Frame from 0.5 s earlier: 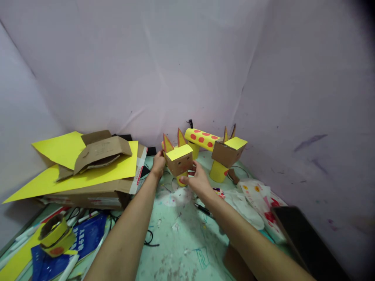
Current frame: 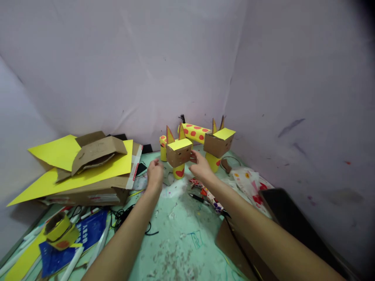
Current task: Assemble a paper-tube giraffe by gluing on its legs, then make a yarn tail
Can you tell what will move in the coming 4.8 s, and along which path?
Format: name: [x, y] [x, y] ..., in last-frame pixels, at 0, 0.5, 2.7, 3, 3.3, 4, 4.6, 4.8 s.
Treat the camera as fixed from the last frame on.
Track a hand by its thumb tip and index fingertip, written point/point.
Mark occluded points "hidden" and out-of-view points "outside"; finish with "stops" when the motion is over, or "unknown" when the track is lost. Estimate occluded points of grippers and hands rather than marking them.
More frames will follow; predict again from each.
small yellow paper-tube giraffe without a tail: [175, 152] [175, 152] [177, 153] [179, 152] [184, 151] [174, 233] [172, 240] [171, 243]
right hand: [190, 168]/[188, 150] [189, 156]/[193, 144] [171, 160]/[183, 149] [174, 158]/[187, 148] [189, 160]/[198, 144] outside/[189, 206] outside/[189, 208] outside/[191, 207]

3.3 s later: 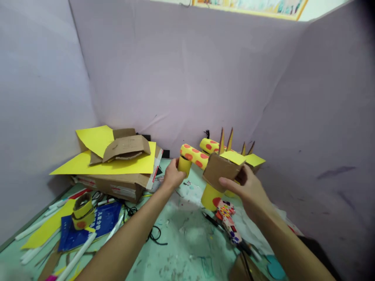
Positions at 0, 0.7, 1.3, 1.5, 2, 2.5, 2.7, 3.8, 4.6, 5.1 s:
small yellow paper-tube giraffe without a tail: [210, 165] [193, 249] [195, 256] [193, 258] [193, 255] [202, 245] [211, 236] [186, 160] [189, 159] [191, 158]
left hand: [187, 170]/[183, 160] [162, 255]/[159, 224] [135, 251]/[160, 217] [132, 248]/[161, 226] [136, 244]/[163, 225] [134, 235]/[138, 198] [138, 232]/[141, 200] [145, 242]/[158, 227] [145, 239]/[156, 227] [146, 242]/[157, 228]
right hand: [219, 177]/[227, 162] outside/[214, 225] outside/[217, 228] outside/[219, 227] outside/[218, 227] outside/[229, 227] outside/[238, 224] [180, 162]/[202, 154] [179, 166]/[207, 154] [186, 163]/[207, 154]

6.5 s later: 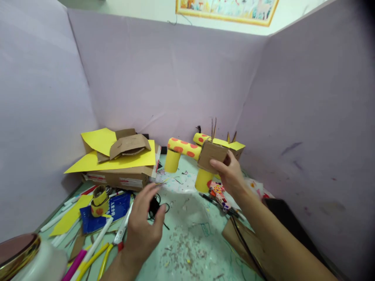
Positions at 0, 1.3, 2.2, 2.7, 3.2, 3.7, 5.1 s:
small yellow paper-tube giraffe without a tail: [200, 155] [189, 231] [191, 196] [187, 195] [187, 194] [187, 193] [197, 182]
left hand: [160, 203]/[158, 187] [138, 255]/[159, 228] [169, 187]/[165, 175] [168, 183]/[161, 177] [168, 184]/[162, 178] [167, 184]/[162, 178] [169, 190]/[163, 170]
right hand: [211, 159]/[217, 146] [224, 243]/[202, 228] [206, 184]/[202, 175] [201, 187]/[199, 175] [204, 187]/[202, 177] [205, 185]/[204, 175] [215, 184]/[214, 171]

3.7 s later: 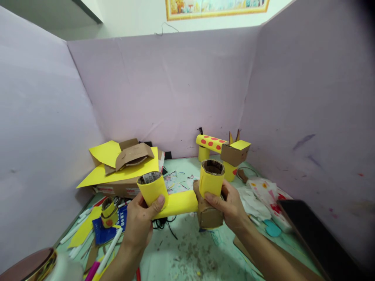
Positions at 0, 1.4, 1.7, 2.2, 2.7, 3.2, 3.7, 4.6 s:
small yellow paper-tube giraffe without a tail: [187, 202] [196, 191] [196, 185] [198, 183] [203, 203] [204, 158] [191, 154] [190, 158]
left hand: [166, 195]/[162, 188] [167, 201]/[162, 180] [145, 182]/[160, 190] [162, 198]/[164, 180] [173, 205]/[171, 185] [170, 206]/[167, 195] [172, 216]/[177, 207] [173, 215]/[177, 207]
right hand: [205, 193]/[204, 182] [214, 192]/[214, 177] [213, 205]/[214, 197] [216, 194]/[211, 179] [231, 242]/[223, 183] [211, 168]/[224, 150] [190, 157]/[203, 147] [198, 160]/[201, 145]

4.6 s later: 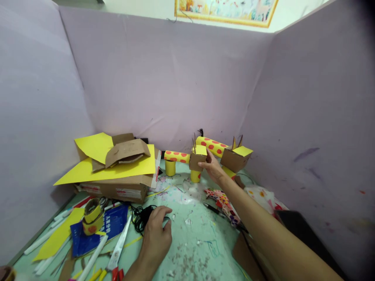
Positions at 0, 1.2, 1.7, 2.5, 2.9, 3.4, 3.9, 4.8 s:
bundle of black yarn: [143, 218] [154, 221] [184, 254] [194, 259] [183, 247] [173, 242] [177, 231] [193, 237]
left hand: [168, 222]/[173, 212] [147, 229]/[154, 219] [183, 245]/[179, 232] [200, 250]/[191, 249] [178, 231]/[167, 233] [162, 223]/[162, 221] [149, 217]/[143, 209] [148, 255]/[148, 266]
right hand: [199, 163]/[202, 147] [203, 280]/[195, 278] [206, 273]/[203, 221] [213, 252]/[200, 230] [215, 237]/[206, 241] [216, 235]/[206, 239] [242, 225]/[234, 227] [226, 235]/[229, 243]

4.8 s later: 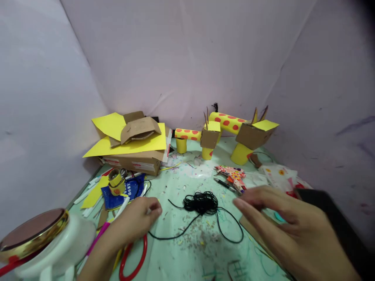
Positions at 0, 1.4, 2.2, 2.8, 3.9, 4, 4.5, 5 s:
bundle of black yarn: [201, 204] [203, 205] [159, 191] stops
left hand: [161, 213]/[161, 220] [189, 190]/[183, 169] [220, 207]/[210, 212] [213, 191]/[212, 195] [213, 210]/[219, 212] [212, 208]/[217, 213] [204, 211]/[211, 220] [211, 218]/[220, 229]
right hand: [233, 202]/[235, 209] [227, 189]/[231, 199] [224, 197]/[220, 198] [224, 206]/[221, 205] [225, 211]/[223, 209] [224, 212]/[221, 209] [222, 206]/[211, 197] [219, 218]/[214, 206]

